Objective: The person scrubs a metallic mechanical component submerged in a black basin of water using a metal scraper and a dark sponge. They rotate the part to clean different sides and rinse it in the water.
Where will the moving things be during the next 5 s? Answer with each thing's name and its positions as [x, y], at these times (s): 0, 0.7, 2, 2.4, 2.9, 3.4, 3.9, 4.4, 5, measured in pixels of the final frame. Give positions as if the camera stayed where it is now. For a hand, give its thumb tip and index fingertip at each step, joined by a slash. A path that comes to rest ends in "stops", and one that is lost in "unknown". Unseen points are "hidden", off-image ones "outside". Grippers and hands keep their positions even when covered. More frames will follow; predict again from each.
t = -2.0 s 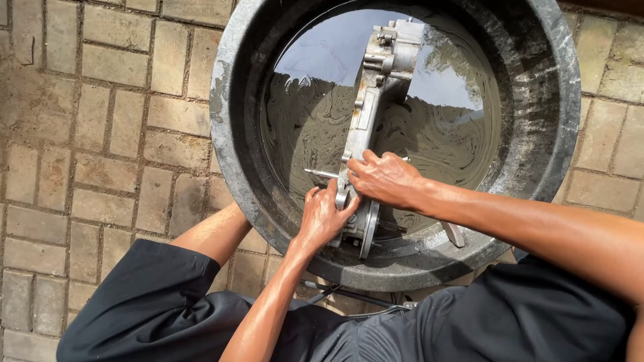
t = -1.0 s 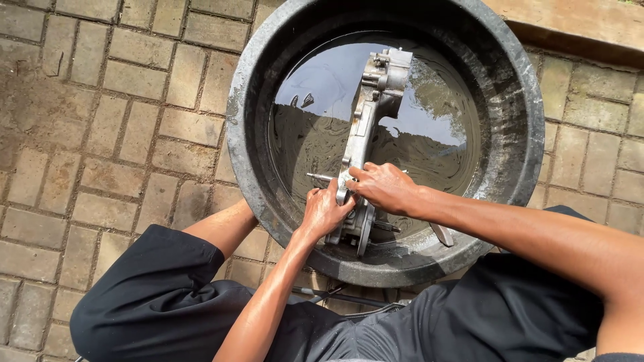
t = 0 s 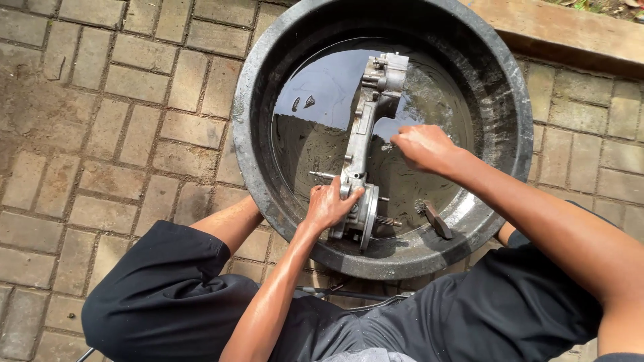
white toothbrush: [394, 142] [429, 210] [425, 205] [426, 205] [417, 213] [408, 222] [408, 216] [414, 205] [440, 215]
left hand: [363, 190]/[343, 194] [325, 175]/[316, 165] [326, 190]/[320, 199] [327, 175]/[326, 191] [337, 164]/[339, 171] [344, 183]/[332, 174] [311, 157]/[303, 154] [368, 212]/[345, 182] [366, 210]/[355, 177]
right hand: [409, 144]/[402, 144] [427, 212]/[422, 204] [423, 206]/[414, 199] [425, 208]/[416, 200] [421, 216]/[411, 207] [413, 228]/[404, 218] [414, 224]/[407, 215] [420, 215]/[409, 197] [443, 217]/[434, 208]

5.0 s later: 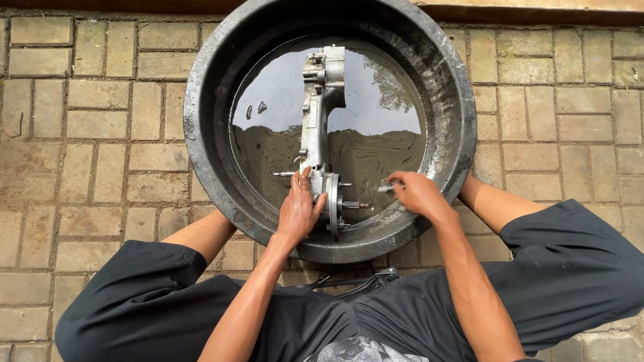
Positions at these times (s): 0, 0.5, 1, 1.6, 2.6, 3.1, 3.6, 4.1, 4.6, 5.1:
white toothbrush: [394, 187] [471, 129] [475, 134] [474, 144] stops
wooden-handled wire brush: [400, 191] [400, 191] [400, 191] [400, 191] [411, 128] [384, 150] [380, 131] [323, 177] [307, 178] [302, 177]
left hand: [325, 195]/[308, 166] [326, 196]/[309, 168] [328, 195]/[313, 167] [329, 196]/[314, 167] [326, 195]/[303, 171] [328, 195]/[303, 171] [327, 194]/[303, 171] [323, 193]/[300, 172] [321, 191]/[301, 175] [321, 202]/[299, 178]
right hand: [397, 188]/[389, 182] [478, 143]/[476, 132] [468, 146]/[477, 144] [434, 144]/[437, 129] [423, 147]/[426, 140] [393, 168]/[399, 156] [385, 155]/[391, 145] [345, 188]/[335, 175] [322, 201]/[315, 176] [324, 209]/[311, 178]

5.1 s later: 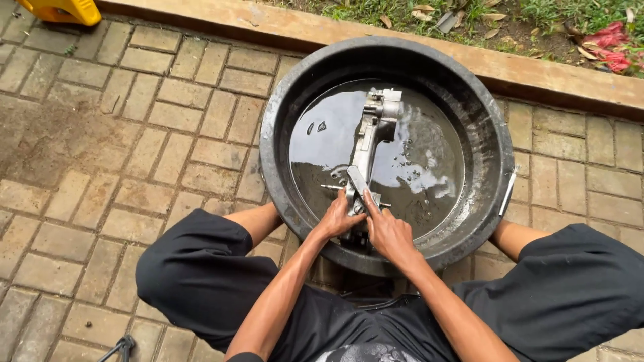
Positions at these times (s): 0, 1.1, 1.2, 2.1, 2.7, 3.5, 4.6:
right hand: [371, 219]/[365, 191] [368, 217]/[365, 188] [363, 207]/[359, 179] [372, 221]/[369, 192] [361, 204]/[354, 177] [377, 221]/[370, 194] [366, 211]/[358, 184]

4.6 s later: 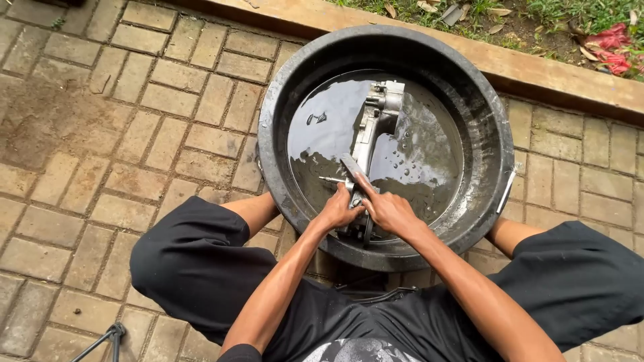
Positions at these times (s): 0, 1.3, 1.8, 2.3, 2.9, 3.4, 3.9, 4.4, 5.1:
wooden-handled wire brush: [357, 174] [365, 186] [363, 185] [363, 184] [352, 175] [349, 174] [358, 171] [355, 168] [363, 179]
right hand: [365, 202]/[357, 174] [371, 214]/[366, 186] [371, 215]/[364, 187] [371, 215]/[365, 188] [359, 203]/[350, 178] [358, 199]/[348, 172] [368, 197]/[357, 168] [365, 194]/[354, 166] [376, 209]/[366, 181]

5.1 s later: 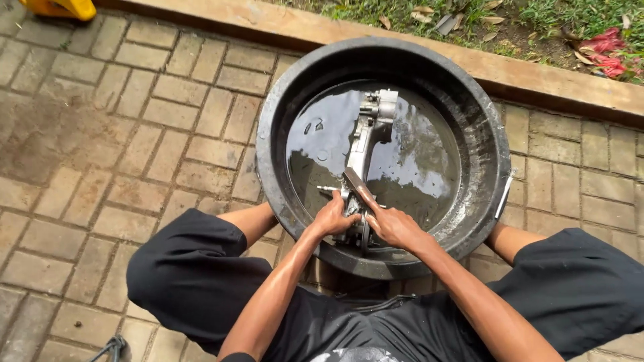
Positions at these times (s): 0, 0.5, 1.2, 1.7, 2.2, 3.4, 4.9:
wooden-handled wire brush: [359, 188] [368, 181] [353, 179] [352, 177] [349, 179] [358, 191] [357, 192]
right hand: [372, 218]/[362, 189] [373, 204]/[370, 175] [363, 198]/[354, 177] [361, 200]/[352, 176] [356, 196]/[349, 173] [366, 217]/[358, 192] [363, 218]/[358, 190]

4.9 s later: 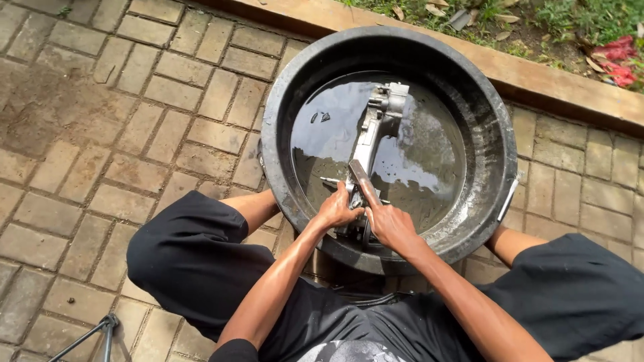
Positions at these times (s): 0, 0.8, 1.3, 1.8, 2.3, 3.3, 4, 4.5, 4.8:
wooden-handled wire brush: [363, 183] [359, 178] [366, 183] [378, 148] [372, 173] [360, 169] [358, 171] [357, 169] [361, 174]
right hand: [368, 209]/[364, 181] [366, 199]/[360, 171] [375, 209]/[367, 179] [381, 174]/[381, 146] [384, 196]/[378, 175] [366, 193]/[362, 175] [368, 196]/[363, 173] [368, 190]/[362, 170] [372, 198]/[367, 176]

